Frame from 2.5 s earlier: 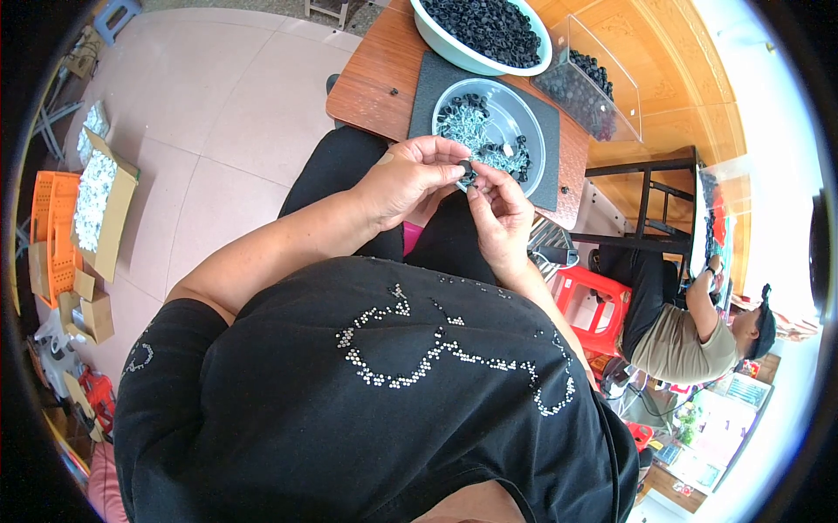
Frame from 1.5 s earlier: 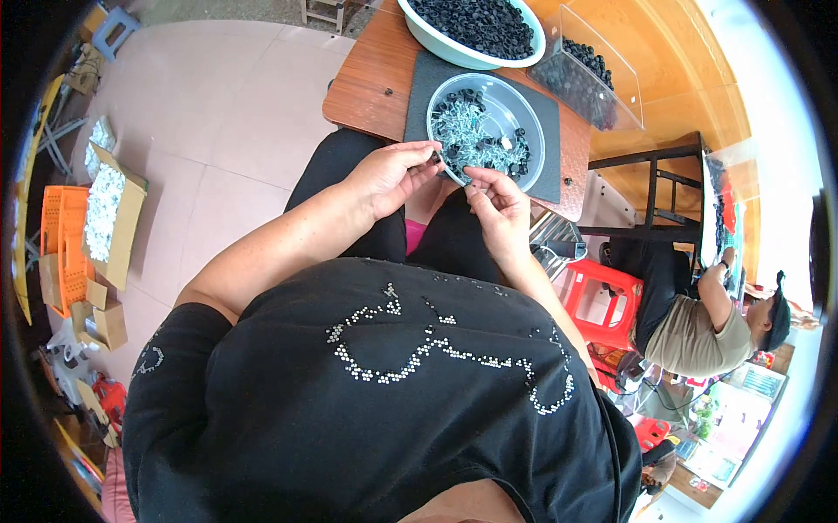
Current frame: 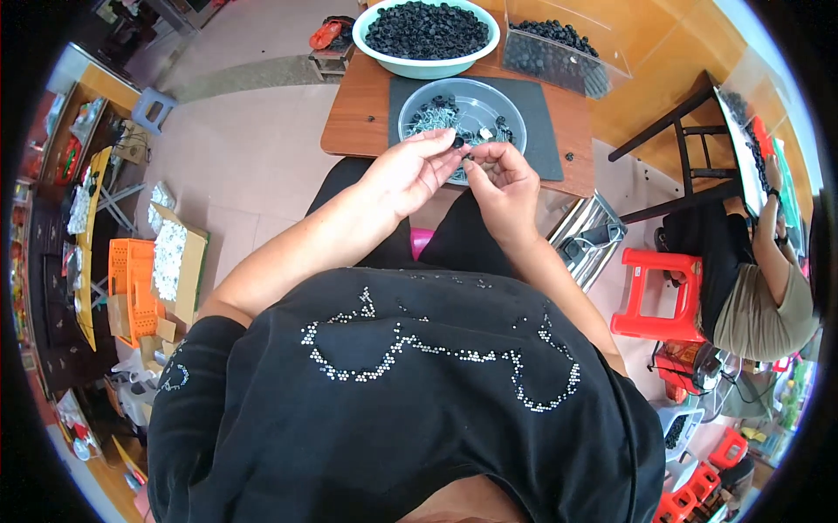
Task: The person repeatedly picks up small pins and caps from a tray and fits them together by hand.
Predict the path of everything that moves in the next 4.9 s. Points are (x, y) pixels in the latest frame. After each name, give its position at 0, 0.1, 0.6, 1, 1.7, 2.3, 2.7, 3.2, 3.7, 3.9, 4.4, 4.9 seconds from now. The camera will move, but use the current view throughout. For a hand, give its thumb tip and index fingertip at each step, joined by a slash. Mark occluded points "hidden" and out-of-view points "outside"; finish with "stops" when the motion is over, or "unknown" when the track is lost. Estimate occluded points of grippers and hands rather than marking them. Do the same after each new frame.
small black plastic cap: (457, 143) (460, 146) (467, 148) (471, 146) (472, 155) (476, 157) (476, 157) (478, 157) (480, 157) (478, 159) stops
left hand: (450, 128)/(454, 129) (451, 132)/(455, 132) (457, 136)/(460, 136) (457, 135)/(463, 134) (462, 143)/(471, 145) (463, 149)/(469, 143) (464, 151)/(468, 147) (466, 151)/(471, 146) (474, 158)/(477, 147) (473, 160)/(478, 149) (468, 156)/(474, 145) (465, 161)/(470, 140)
right hand: (470, 159)/(475, 148) (472, 160)/(479, 150) (475, 157)/(481, 147) (476, 155)/(482, 143) (476, 162)/(476, 149) (478, 164)/(480, 145) (478, 165)/(482, 144) (488, 159)/(486, 144) (484, 165)/(486, 144) (481, 166)/(483, 150) (480, 160)/(480, 151) (476, 166)/(477, 145)

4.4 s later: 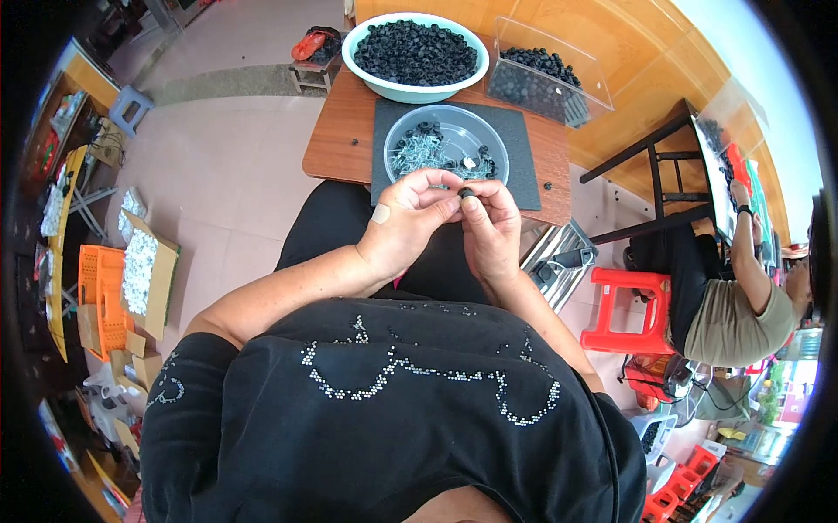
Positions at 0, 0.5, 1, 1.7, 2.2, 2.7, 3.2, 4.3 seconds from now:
left hand: (459, 193)/(465, 181) (458, 199)/(464, 178) (461, 203)/(469, 181) (458, 204)/(464, 189) (456, 214)/(467, 190) (431, 183)/(439, 160) (396, 200)/(406, 185) (399, 202)/(412, 198)
right hand: (470, 197)/(470, 188) (466, 203)/(469, 182) (467, 207)/(472, 183) (465, 207)/(470, 193) (466, 208)/(470, 196) (465, 204)/(474, 182) (521, 115)/(520, 115) (461, 138)/(463, 132)

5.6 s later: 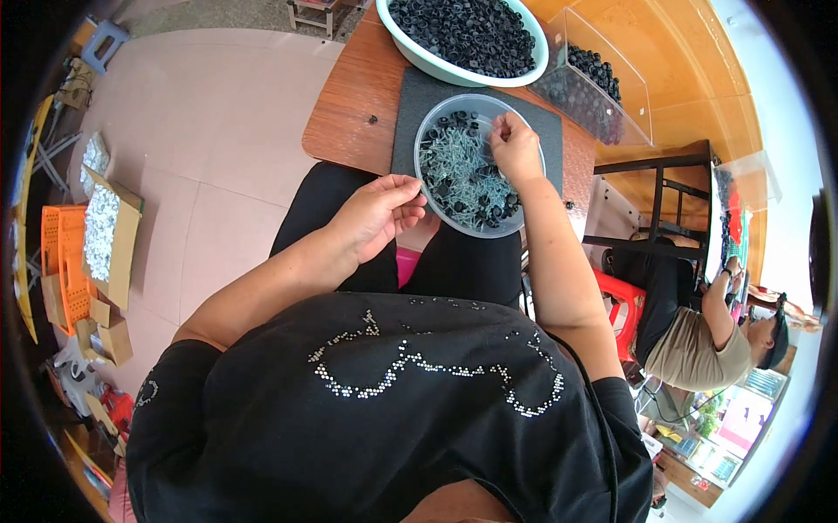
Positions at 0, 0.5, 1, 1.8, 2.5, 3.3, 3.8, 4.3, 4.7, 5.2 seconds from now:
small black plastic cap: hidden (477, 126) (439, 209) (451, 217) (455, 220) (450, 213) (455, 217) stops
left hand: (418, 180)/(422, 181) (417, 174)/(425, 178) (437, 197)/(445, 195) (447, 202)/(459, 206) (444, 201)/(457, 205) (442, 198)/(460, 197) (447, 204)/(461, 196) (448, 207)/(455, 204) (450, 212)/(453, 214) (449, 212)/(453, 216)
right hand: (498, 131)/(500, 125) (482, 132)/(483, 124) (451, 209)/(446, 199) (467, 206)/(466, 201) (457, 225)/(453, 203) (468, 227)/(477, 214) (460, 225)/(471, 213) (455, 228)/(469, 205) (452, 235)/(466, 219) (453, 232)/(468, 225)

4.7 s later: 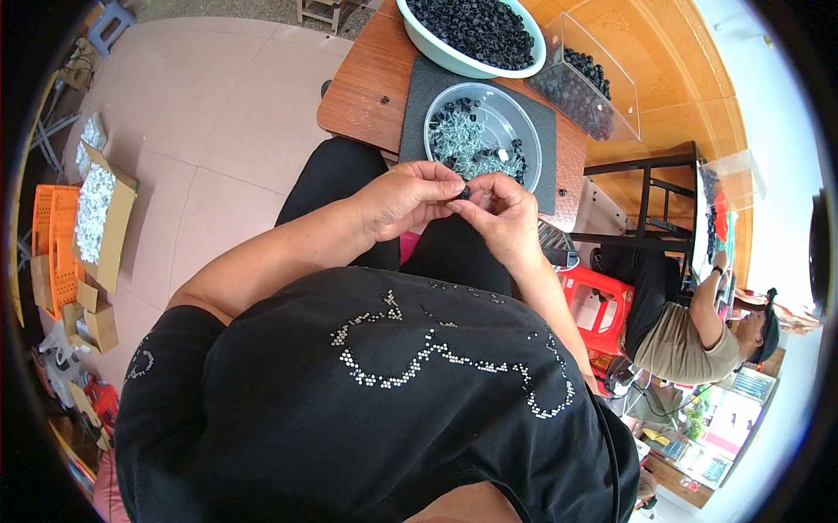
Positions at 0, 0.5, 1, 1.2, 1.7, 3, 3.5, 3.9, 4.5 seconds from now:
small black plastic cap: hidden hidden hidden hidden hidden hidden (451, 167) (445, 174) (451, 187)
left hand: (459, 178)/(462, 180) (459, 177)/(462, 181) (458, 174)/(466, 183) (454, 166)/(467, 170) (429, 159)/(439, 156) (439, 167)/(445, 168) (444, 154)/(454, 166) (443, 153)/(459, 169) (452, 172)/(462, 177)
right hand: (459, 201)/(473, 187) (461, 197)/(475, 192) (461, 193)/(479, 189) (469, 192)/(485, 185) (569, 82)/(565, 80) (452, 181)/(447, 168) (466, 177)/(466, 172) (462, 182)/(464, 176) (462, 187)/(465, 187)

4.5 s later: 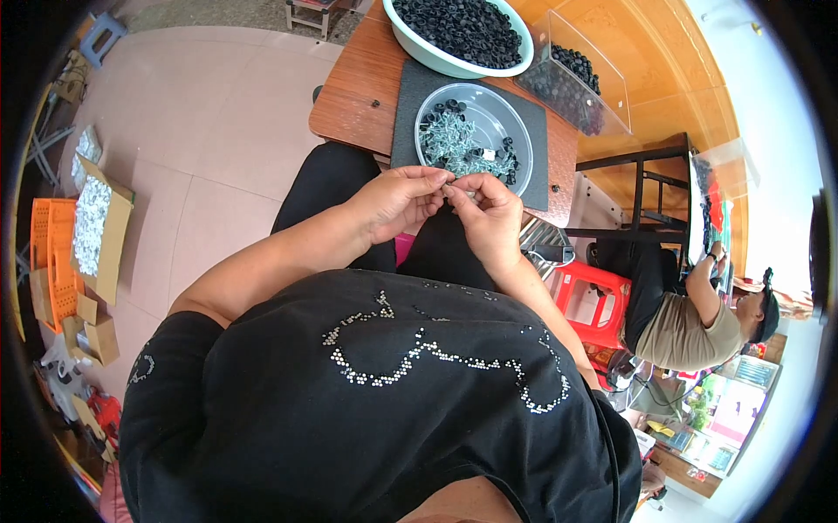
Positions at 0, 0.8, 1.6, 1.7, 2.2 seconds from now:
small black plastic cap: (444, 187) hidden (441, 188) (433, 183) (428, 177)
small black plastic cap: hidden hidden (474, 158) (471, 156) (447, 160)
left hand: (444, 172)/(454, 177) (442, 175)/(453, 183) (433, 181)/(445, 182) (427, 178)/(439, 176) (425, 172)/(434, 168)
right hand: (454, 186)/(458, 187) (457, 186)/(459, 185) (481, 159)/(482, 146) (474, 159)/(473, 146) (454, 166)/(453, 153)

